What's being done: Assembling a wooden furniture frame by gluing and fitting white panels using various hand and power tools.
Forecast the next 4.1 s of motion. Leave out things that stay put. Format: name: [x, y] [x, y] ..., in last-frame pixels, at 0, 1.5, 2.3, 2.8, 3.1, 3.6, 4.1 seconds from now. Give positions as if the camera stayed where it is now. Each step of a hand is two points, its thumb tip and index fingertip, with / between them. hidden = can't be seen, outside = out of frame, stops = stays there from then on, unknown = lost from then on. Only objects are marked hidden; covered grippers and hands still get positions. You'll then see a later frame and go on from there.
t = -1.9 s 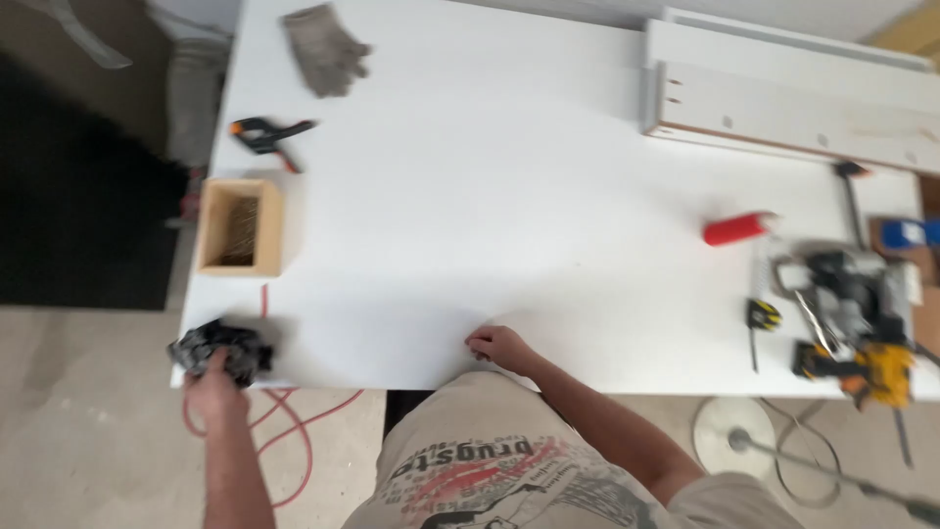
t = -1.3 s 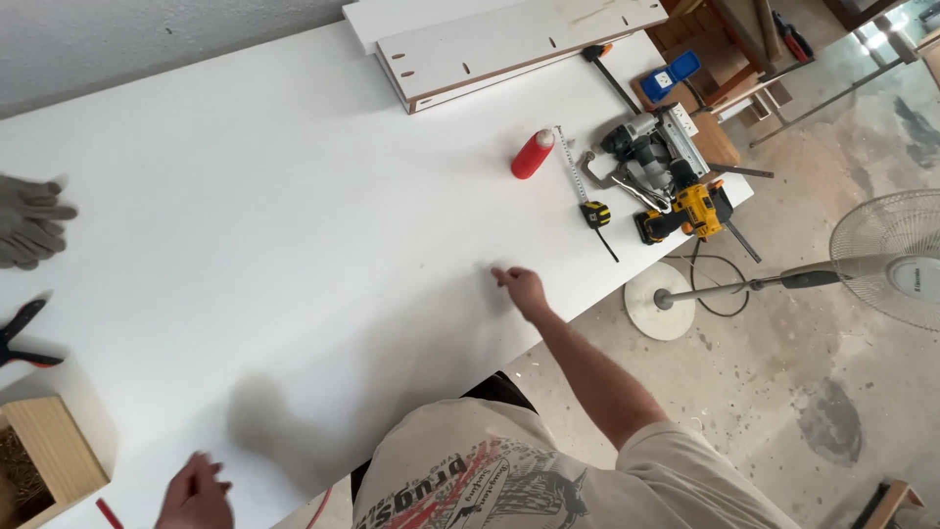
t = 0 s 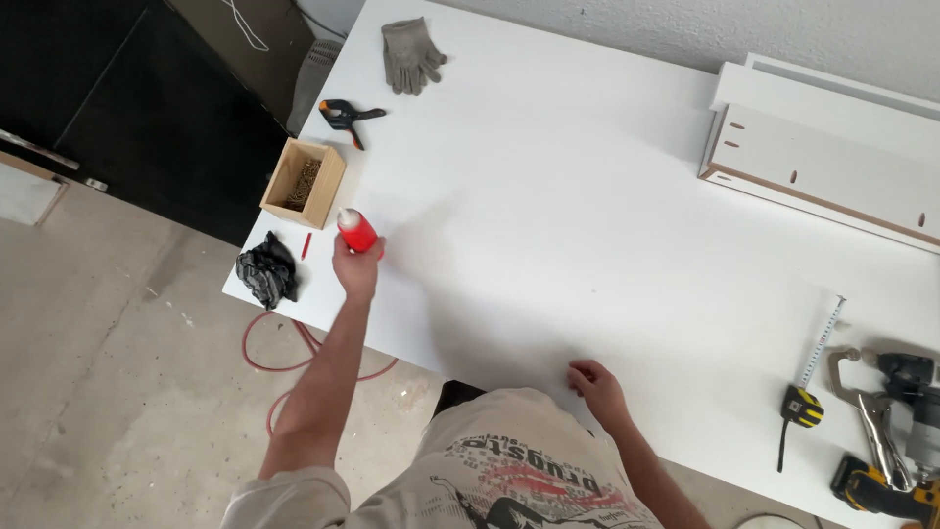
red glue bottle: [357, 232] [377, 221] hidden hidden hidden hidden hidden
yellow cordless drill: [899, 495] [899, 495] [899, 495] [924, 511] [938, 514] [917, 496] [907, 496]
yellow and black tape measure: [802, 407] [802, 407] [802, 407] [802, 407] [802, 407] [801, 351] [891, 351]
left hand: [385, 242]/[360, 233] [583, 320]/[608, 348] [675, 401]/[677, 422] [717, 429]/[710, 441] [763, 429]/[754, 391] [803, 366]/[804, 331] [871, 379]/[853, 353]
right hand: [571, 373]/[568, 370] [543, 398]/[589, 349] [755, 500]/[737, 500] [856, 489]/[879, 507] [869, 485]/[893, 503] [843, 481]/[872, 490] outside/[874, 527]

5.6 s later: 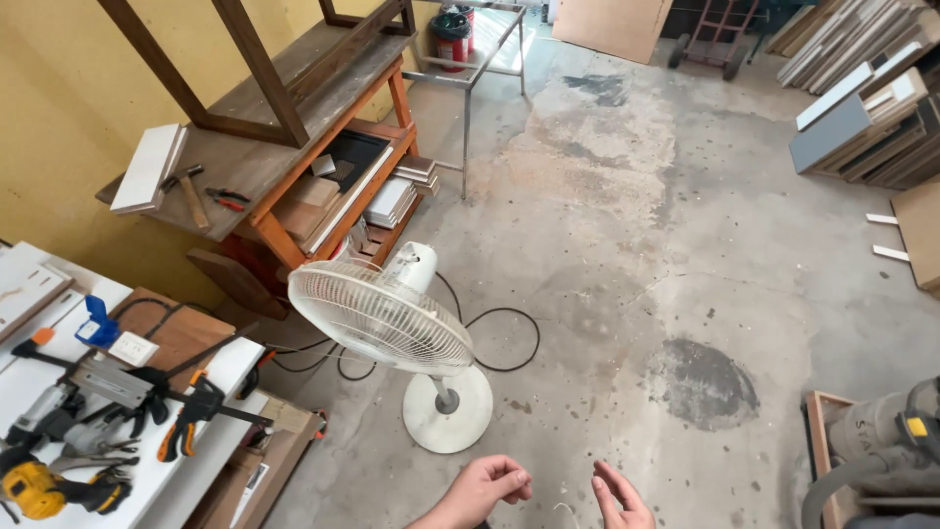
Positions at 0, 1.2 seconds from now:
left hand: [527, 473]/[526, 482] [492, 125]/[494, 128]
right hand: [593, 474]/[593, 463] [583, 75]/[577, 78]

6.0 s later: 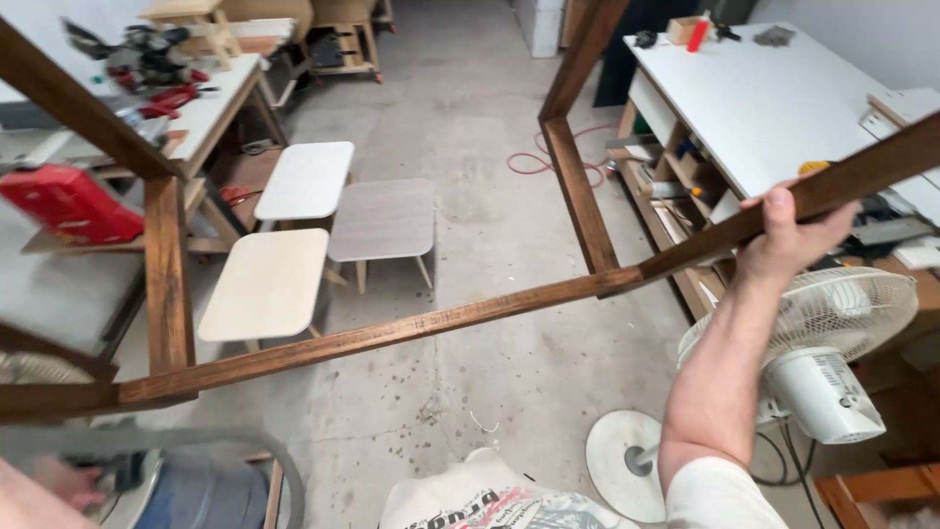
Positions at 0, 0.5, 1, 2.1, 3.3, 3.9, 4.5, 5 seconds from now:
dark wooden furniture frame: [389, 332] [458, 152] [553, 80] outside [742, 12] [742, 3] [724, 70] [723, 87]
right hand: [784, 190]/[799, 181] [714, 76]/[736, 83] [768, 43]/[792, 59] [831, 15]/[848, 11] [870, 44]/[880, 59] [868, 35]/[880, 53] [882, 39]/[904, 52] [892, 71]/[915, 104]

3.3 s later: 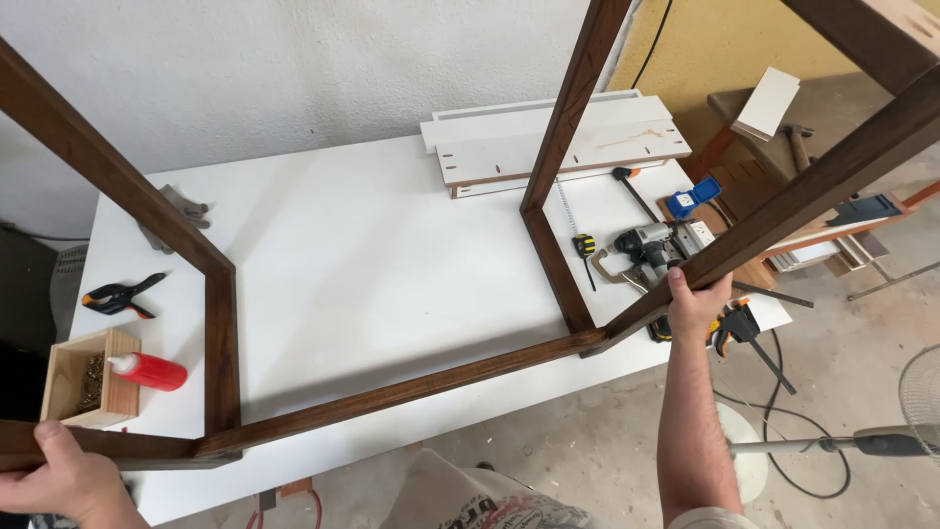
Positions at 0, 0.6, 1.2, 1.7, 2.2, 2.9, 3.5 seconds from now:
dark wooden furniture frame: [411, 391] [399, 395] [407, 388] [395, 377] [393, 381] [409, 379] [415, 373]
left hand: [42, 422]/[28, 444] [45, 424]/[25, 435] outside unknown
right hand: [674, 264]/[698, 262] [677, 266]/[700, 262] [696, 257]/[721, 244] [679, 246]/[738, 249] [663, 252]/[716, 233] [663, 250]/[707, 234] [662, 245]/[717, 240]

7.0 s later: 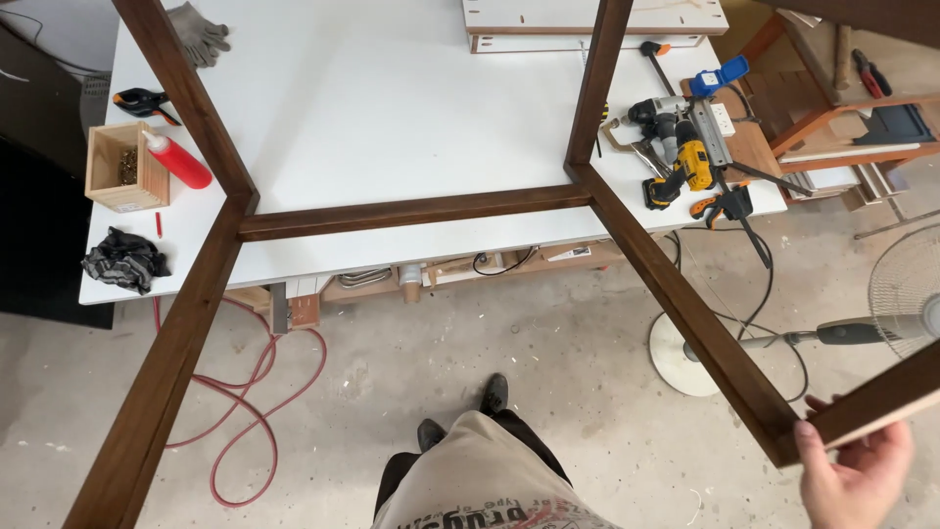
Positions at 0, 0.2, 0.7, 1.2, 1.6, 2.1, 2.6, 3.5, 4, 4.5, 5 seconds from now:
dark wooden furniture frame: [416, 212] [412, 178] [403, 127] [399, 113] [403, 116] [402, 117] [404, 120] [479, 112] stops
right hand: [799, 427]/[866, 400] [739, 377]/[789, 358] [680, 283]/[717, 271] [638, 286]/[675, 276] [624, 299]/[661, 293] [617, 304]/[646, 304] [616, 314]/[648, 304] [784, 357]/[722, 353] [876, 358]/[865, 362] outside outside

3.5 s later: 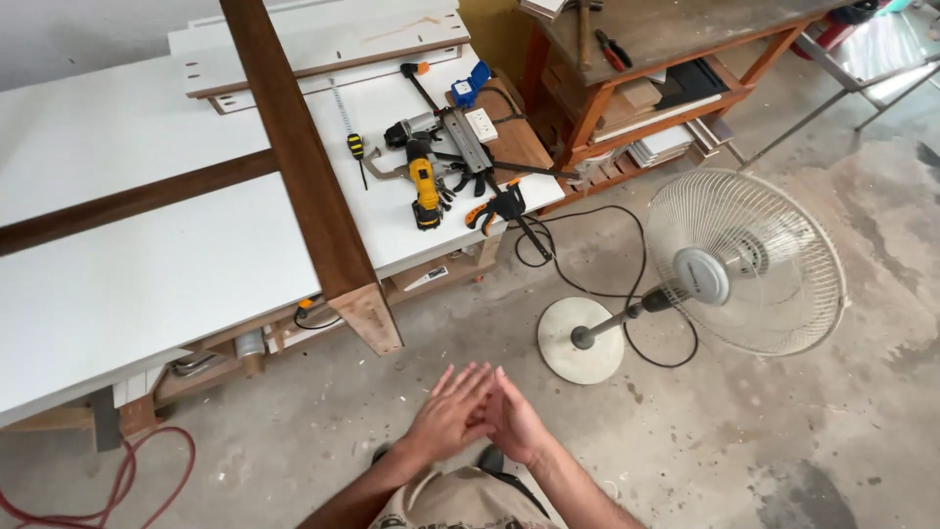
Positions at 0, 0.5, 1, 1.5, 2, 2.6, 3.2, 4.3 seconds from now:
long white panel with pocket holes and glue stain: [331, 44] [331, 44] [331, 44] [331, 44] [331, 44] [331, 44] [331, 44] [333, 77]
left hand: [493, 424]/[491, 372] [565, 333]/[556, 335] [860, 240]/[848, 245] outside/[932, 164] [833, 88]/[815, 99] [599, 63]/[582, 57] [610, 93]/[596, 84] [374, 68]/[368, 84]
right hand: [496, 370]/[455, 376] [604, 341]/[598, 347] [903, 371]/[896, 387] outside [861, 116]/[863, 122] [698, 51]/[691, 54] [642, 64]/[627, 58] [467, 30]/[468, 38]

